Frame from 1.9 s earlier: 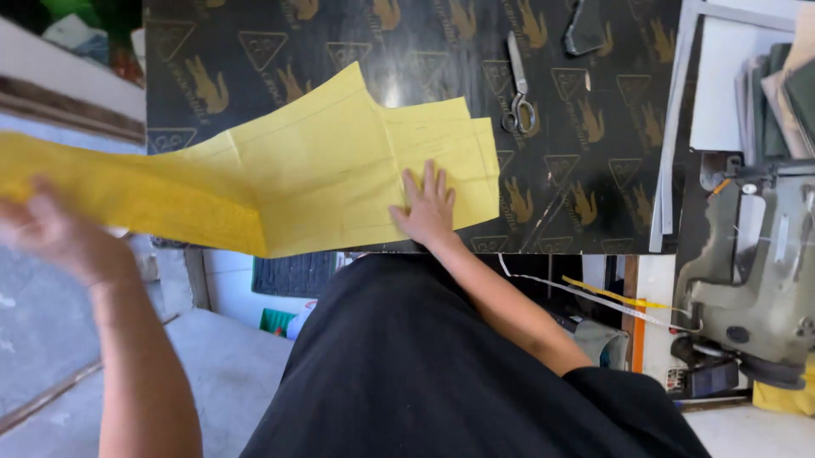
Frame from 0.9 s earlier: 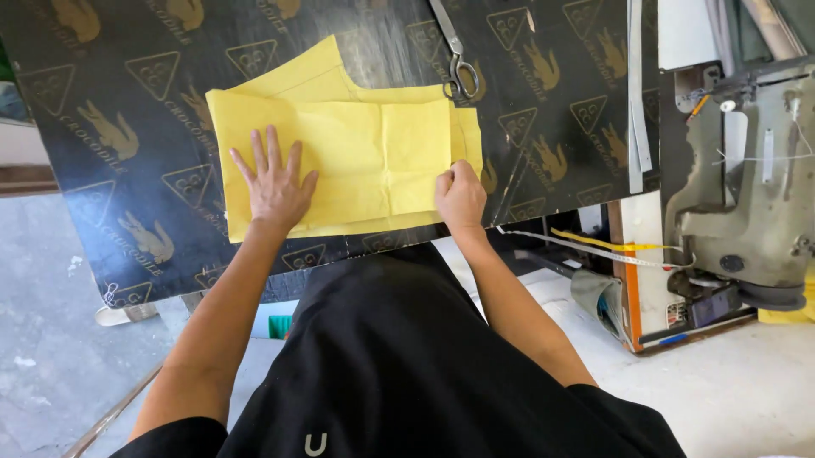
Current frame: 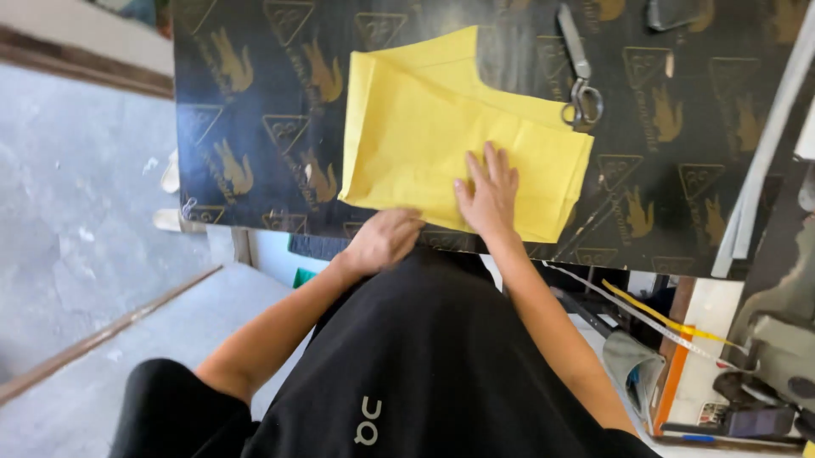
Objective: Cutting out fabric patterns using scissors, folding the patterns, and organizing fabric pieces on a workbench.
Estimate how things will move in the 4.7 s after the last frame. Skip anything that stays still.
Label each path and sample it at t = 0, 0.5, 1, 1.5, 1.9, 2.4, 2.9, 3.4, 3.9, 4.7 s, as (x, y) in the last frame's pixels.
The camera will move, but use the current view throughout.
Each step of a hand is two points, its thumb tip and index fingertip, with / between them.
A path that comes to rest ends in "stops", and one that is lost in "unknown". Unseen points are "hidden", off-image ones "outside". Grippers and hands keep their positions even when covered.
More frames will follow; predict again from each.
yellow paper pattern: (452, 137) (439, 141) (457, 136) (463, 131) (465, 129) (466, 134) (454, 138) (487, 144) (519, 145) (494, 149)
left hand: (420, 239)/(424, 226) (349, 199)/(345, 191) (376, 192)/(373, 188) (374, 189)/(370, 206) (375, 174)/(387, 147) (430, 141)/(427, 109) (379, 137)/(351, 94) (471, 153)/(449, 154) (546, 185)/(550, 189) (479, 193)/(484, 182)
right hand: (458, 182)/(468, 155) (456, 182)/(466, 155) (464, 182)/(477, 151) (470, 184)/(483, 153) (472, 188)/(484, 154) (498, 180)/(519, 146) (456, 187)/(460, 149) (470, 181)/(483, 156) (541, 196)/(534, 211) (484, 148)/(479, 154)

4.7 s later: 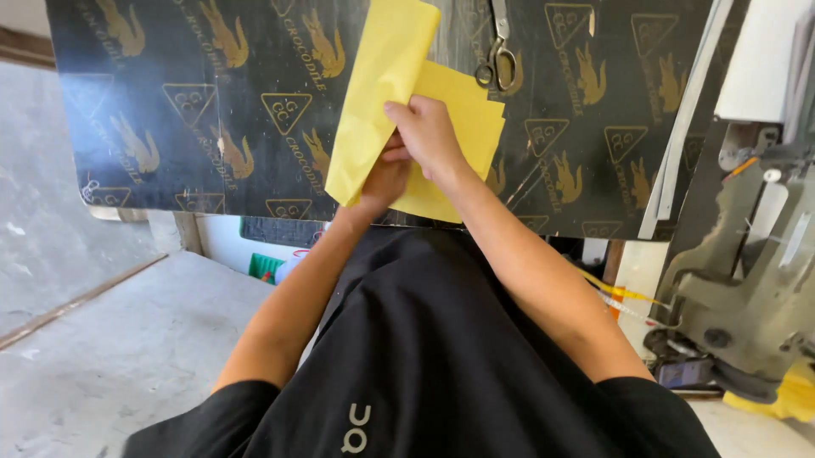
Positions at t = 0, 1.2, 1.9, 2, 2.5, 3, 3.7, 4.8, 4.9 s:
yellow paper pattern: (407, 108) (401, 133) (408, 122) (412, 118) (441, 75) (392, 102) (399, 87) (424, 76) (426, 77)
left hand: (404, 158)/(409, 147) (374, 274)/(375, 262) (373, 144)/(362, 107) (379, 122)/(352, 84) (403, 60)/(395, 54) (331, 128)/(343, 131) (392, 148)/(394, 132) (405, 104)/(402, 65) (408, 104)/(406, 64)
right hand: (382, 103)/(382, 112) (446, 169)/(463, 158) (429, 148)/(454, 115) (429, 148)/(456, 115) (513, 62)/(513, 26) (442, 153)/(427, 147) (401, 136)/(385, 156) (453, 112)/(464, 68) (523, 126)/(539, 107)

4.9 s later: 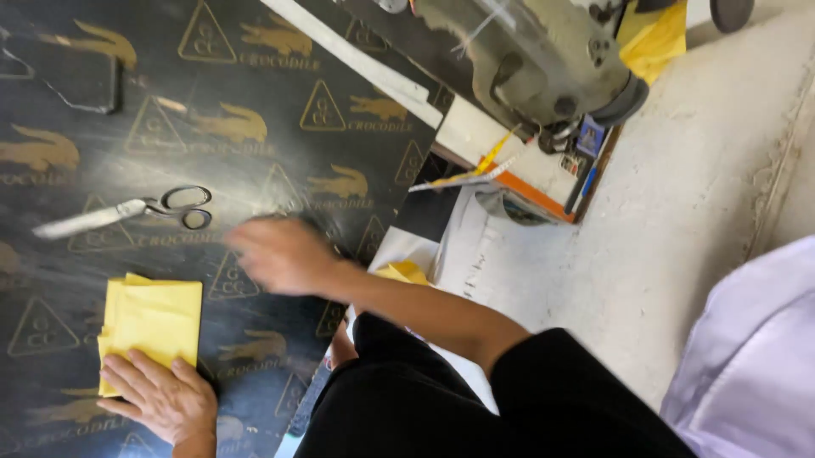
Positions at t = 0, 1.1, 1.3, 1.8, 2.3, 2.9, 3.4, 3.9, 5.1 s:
yellow paper pattern: (153, 328) (119, 336) (90, 343) (50, 358) (41, 356) (41, 352) (46, 350) (46, 353) (54, 343)
short orange pencil: hidden hidden (216, 270) (67, 341) (62, 361) (56, 356) (57, 352) (63, 346) (75, 346)
left hand: (175, 360)/(127, 351) (155, 360)/(106, 361) (128, 362)/(76, 366) (94, 369)/(36, 376) (89, 366)/(29, 376) (87, 368)/(27, 376) (93, 364)/(31, 374) (95, 364)/(30, 376) (104, 357)/(41, 367)
right hand: (243, 260)/(226, 240) (253, 255)/(242, 252) (213, 273)/(216, 268) (68, 333)/(59, 338) (52, 371)/(53, 382) (48, 366)/(50, 377) (51, 362)/(51, 374) (53, 354)/(51, 368) (73, 353)/(63, 368)

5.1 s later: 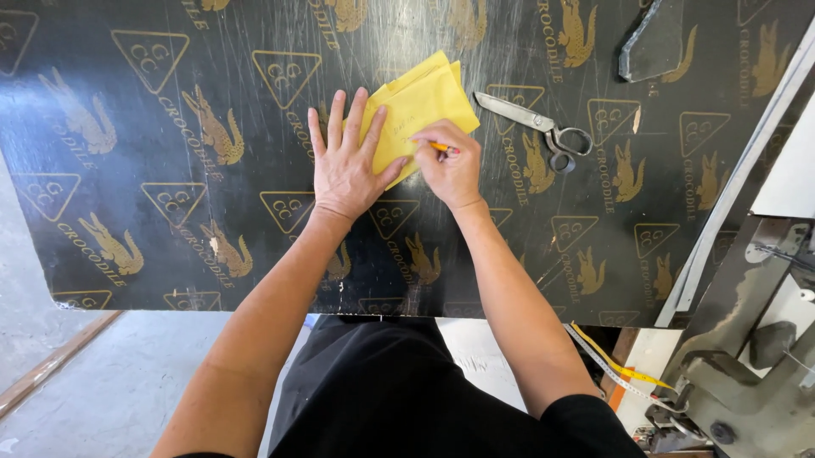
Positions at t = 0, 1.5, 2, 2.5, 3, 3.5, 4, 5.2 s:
yellow paper pattern: (414, 112) (439, 200) (602, 240) (635, 238) (594, 254) (545, 280) (590, 252) (507, 263)
short orange pencil: (439, 146) outside hidden hidden hidden hidden outside hidden
left hand: (408, 156)/(386, 107) (445, 231)/(426, 225) (594, 267)/(573, 267) (619, 263)/(603, 258) (568, 279)/(559, 269) (526, 304)/(511, 293) (576, 279)/(556, 277) (502, 300)/(490, 303)
right hand: (422, 140)/(411, 140) outside outside outside outside outside outside outside

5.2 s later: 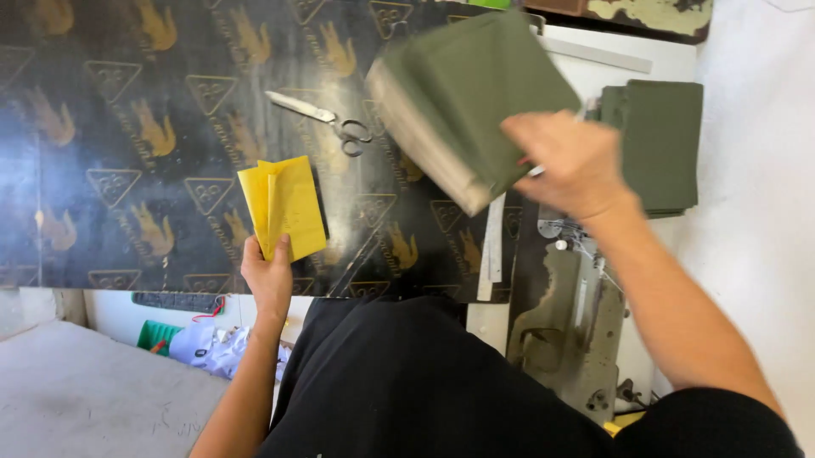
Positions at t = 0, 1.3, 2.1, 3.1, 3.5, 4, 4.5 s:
yellow paper pattern: (283, 206) (384, 165) hidden hidden hidden hidden hidden
short orange pencil: hidden hidden hidden (608, 191) (645, 200) (474, 194) hidden
folded green fabric: (484, 99) (420, 175) (436, 157) (497, 91) (552, 15) (415, 174) (265, 171)
folded beige fabric: (423, 142) (400, 240) hidden (583, 139) (686, 6) (470, 154) (403, 173)
left hand: (281, 240)/(273, 245) (371, 187)/(357, 174) (441, 160)/(427, 140) (508, 81)/(489, 75) (553, 22)/(532, 13) (391, 173)/(373, 153) (286, 230)/(268, 205)
right hand: (502, 177)/(507, 131) (444, 192)/(444, 184) (489, 192)/(474, 196) (593, 175)/(587, 163) (629, 178)/(623, 164) (464, 179)/(468, 181) (419, 190)/(437, 191)

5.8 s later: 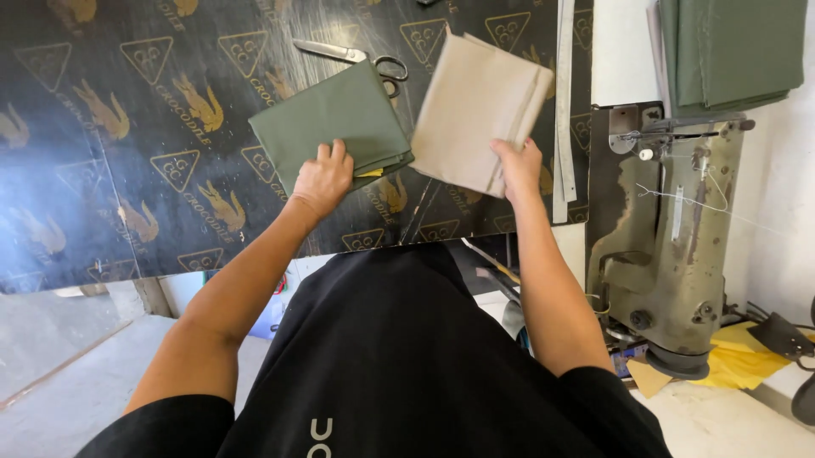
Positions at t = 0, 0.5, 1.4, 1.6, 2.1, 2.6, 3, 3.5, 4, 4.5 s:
yellow paper pattern: (371, 172) (310, 91) (379, 141) (419, 134) outside outside hidden hidden hidden hidden
metal tailor scissors: (354, 57) (354, 57) (354, 57) (354, 57) (354, 57) (354, 57) (353, 50) (532, 98) (600, 87) (638, 89)
short orange pencil: hidden hidden hidden hidden hidden hidden (526, 211) (545, 240) (586, 205) (623, 175)
folded green fabric: (331, 127) (350, 128) (328, 117) (365, 149) outside outside hidden hidden hidden hidden
folded beige fabric: (480, 114) (487, 154) (374, 158) (421, 162) outside outside hidden hidden hidden hidden
long metal tailor rulers: (564, 89) (564, 89) (564, 89) (564, 89) (564, 89) (564, 89) (564, 89) (564, 89) (593, 68) (642, 57)
left hand: (347, 174)/(341, 160) (307, 90)/(289, 97) (301, 145)/(263, 127) (355, 195)/(340, 183) (463, 33)/(455, 26) (391, 152)/(381, 139) (356, 63)/(356, 33) (536, 109)/(543, 104) (607, 96)/(612, 33) (591, 5)/outside
right hand: (489, 144)/(507, 139) (500, 192)/(515, 176) (356, 147)/(365, 159) (392, 171)/(399, 171) outside outside/(586, 4) (515, 202)/(511, 194) (542, 234)/(547, 226) (588, 154)/(608, 147) (610, 159)/(623, 162)

